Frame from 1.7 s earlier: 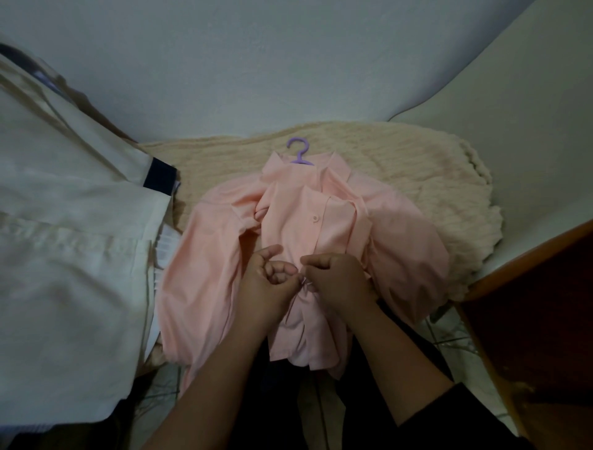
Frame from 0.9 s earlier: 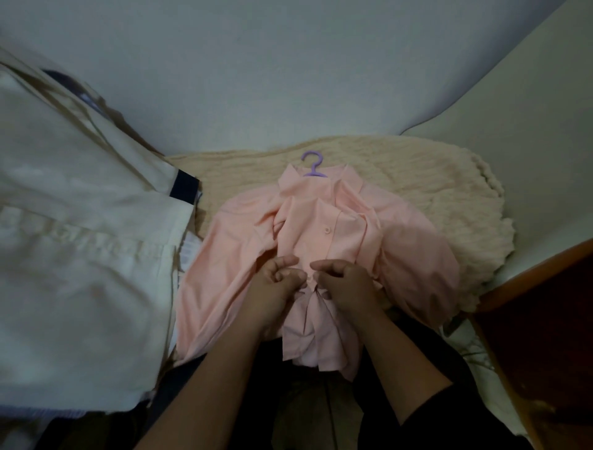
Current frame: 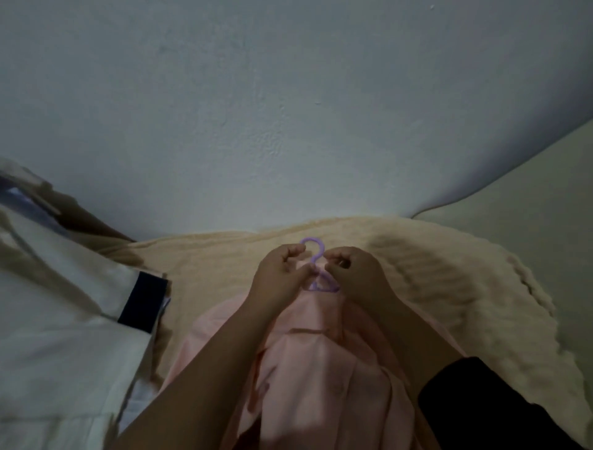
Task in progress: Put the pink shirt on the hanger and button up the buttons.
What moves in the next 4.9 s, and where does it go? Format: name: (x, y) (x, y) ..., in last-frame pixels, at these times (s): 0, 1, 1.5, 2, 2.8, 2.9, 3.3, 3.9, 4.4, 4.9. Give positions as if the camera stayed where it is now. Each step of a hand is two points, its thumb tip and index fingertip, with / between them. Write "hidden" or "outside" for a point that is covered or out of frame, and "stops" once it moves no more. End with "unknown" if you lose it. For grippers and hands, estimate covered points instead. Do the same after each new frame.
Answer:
pink button-up shirt: (320, 380) outside hidden hidden hidden hidden hidden hidden hidden hidden
purple plastic hanger: (317, 269) (349, 176) hidden hidden hidden hidden hidden hidden hidden hidden
left hand: (319, 265)/(308, 248) (333, 241)/(330, 156) unknown
right hand: (330, 265)/(324, 256) (367, 172)/(358, 157) unknown

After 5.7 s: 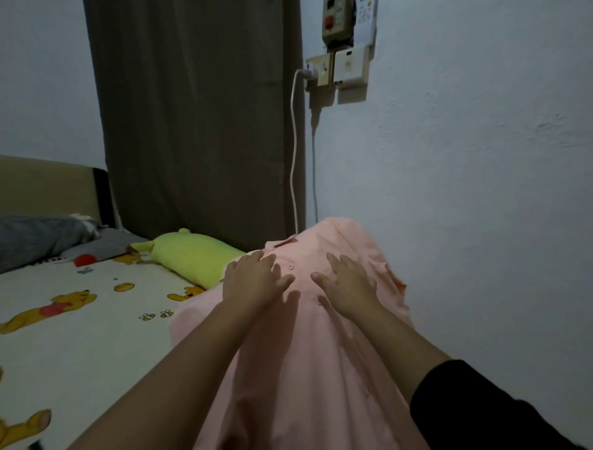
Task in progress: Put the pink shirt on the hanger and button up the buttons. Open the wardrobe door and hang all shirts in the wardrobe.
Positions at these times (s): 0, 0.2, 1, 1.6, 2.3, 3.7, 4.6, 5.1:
pink button-up shirt: (310, 348) (324, 357) (331, 402) (331, 402) hidden hidden hidden hidden
left hand: (292, 270)/(274, 253) (306, 281)/(286, 259) outside unknown
right hand: (314, 269)/(329, 249) (328, 279)/(342, 258) outside unknown

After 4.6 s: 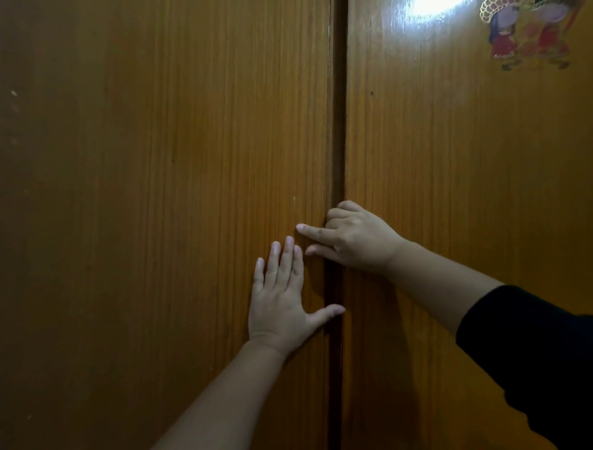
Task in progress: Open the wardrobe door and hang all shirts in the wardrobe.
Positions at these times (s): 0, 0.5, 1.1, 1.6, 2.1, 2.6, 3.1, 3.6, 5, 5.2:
wooden wardrobe door: (473, 223) (470, 216) (548, 232) outside hidden hidden hidden hidden hidden hidden
left hand: (341, 300)/(294, 247) (344, 304)/(296, 248) (365, 336)/(360, 292) (487, 428)/(453, 313) unknown
right hand: (310, 245)/(299, 219) (309, 248)/(305, 229) (333, 256)/(327, 224) (422, 278)/(407, 198) unknown

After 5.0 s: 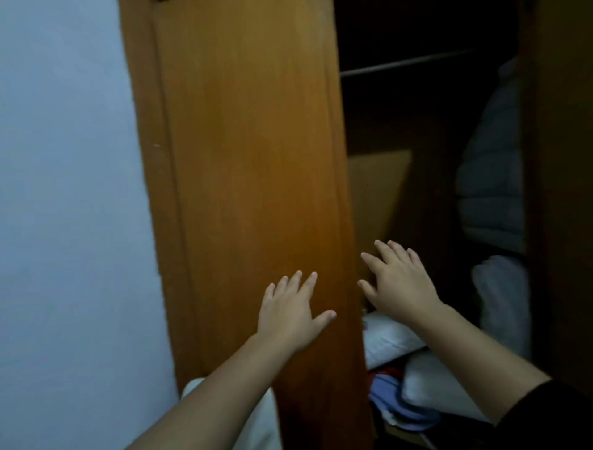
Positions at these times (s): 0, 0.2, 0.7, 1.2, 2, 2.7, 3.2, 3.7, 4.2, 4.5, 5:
left hand: (335, 306)/(316, 264) (265, 318)/(244, 280) (73, 441)/(12, 404) unknown
right hand: (354, 274)/(359, 243) (274, 295)/(280, 260) (104, 395)/(104, 344) unknown

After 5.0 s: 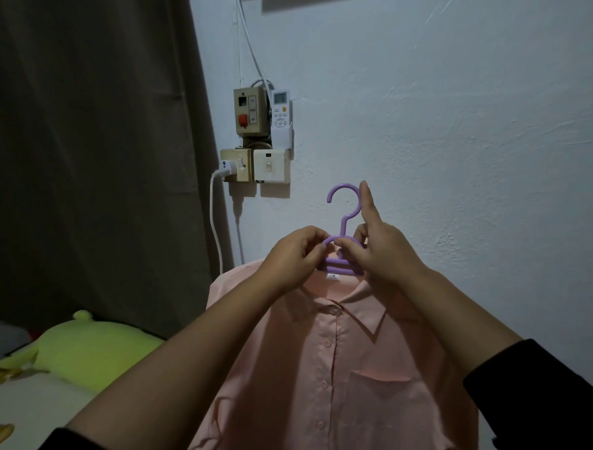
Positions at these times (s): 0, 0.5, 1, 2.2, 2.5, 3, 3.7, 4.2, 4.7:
pink button-up shirt: (329, 376) (346, 410) outside outside outside (278, 412) (320, 338) (470, 347) outside
purple plastic hanger: (342, 247) (338, 285) (266, 377) (237, 376) (233, 354) (250, 315) (319, 212) (588, 191) hidden
white shirt with dark trim: hidden hidden (241, 367) (266, 343) (272, 329) (310, 300) (435, 255) outside hidden
purple plastic hanger: hidden hidden (215, 391) (206, 388) (206, 361) (235, 310) (307, 203) (539, 174) outside
left hand: (327, 242)/(332, 241) (310, 271)/(313, 267) (214, 379)/(217, 388) (215, 397)/(191, 385) (211, 367)/(198, 337) (238, 325)/(236, 289) (305, 214)/(321, 167) (549, 182)/(572, 131) outside
right hand: (338, 237)/(365, 180) (334, 277)/(340, 219) (258, 372)/(250, 314) (228, 376)/(220, 322) (227, 350)/(224, 299) (249, 306)/(241, 257) (313, 199)/(340, 131) (586, 178)/outside unknown

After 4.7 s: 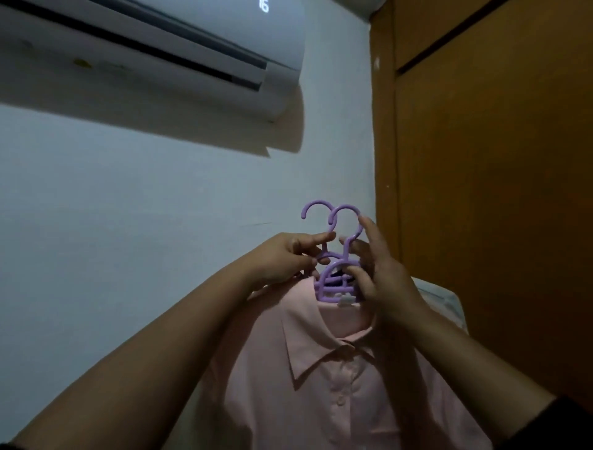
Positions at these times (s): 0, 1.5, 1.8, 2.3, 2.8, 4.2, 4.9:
pink button-up shirt: (338, 394) outside outside outside outside outside outside
purple plastic hanger: (342, 271) outside outside outside outside outside outside
white shirt with dark trim: (440, 302) outside outside outside (538, 381) (486, 377) (500, 366)
purple plastic hanger: (327, 262) outside outside outside outside outside outside
left hand: (309, 261)/(337, 234) outside outside outside outside outside outside
right hand: (343, 263)/(354, 209) outside outside outside outside outside outside

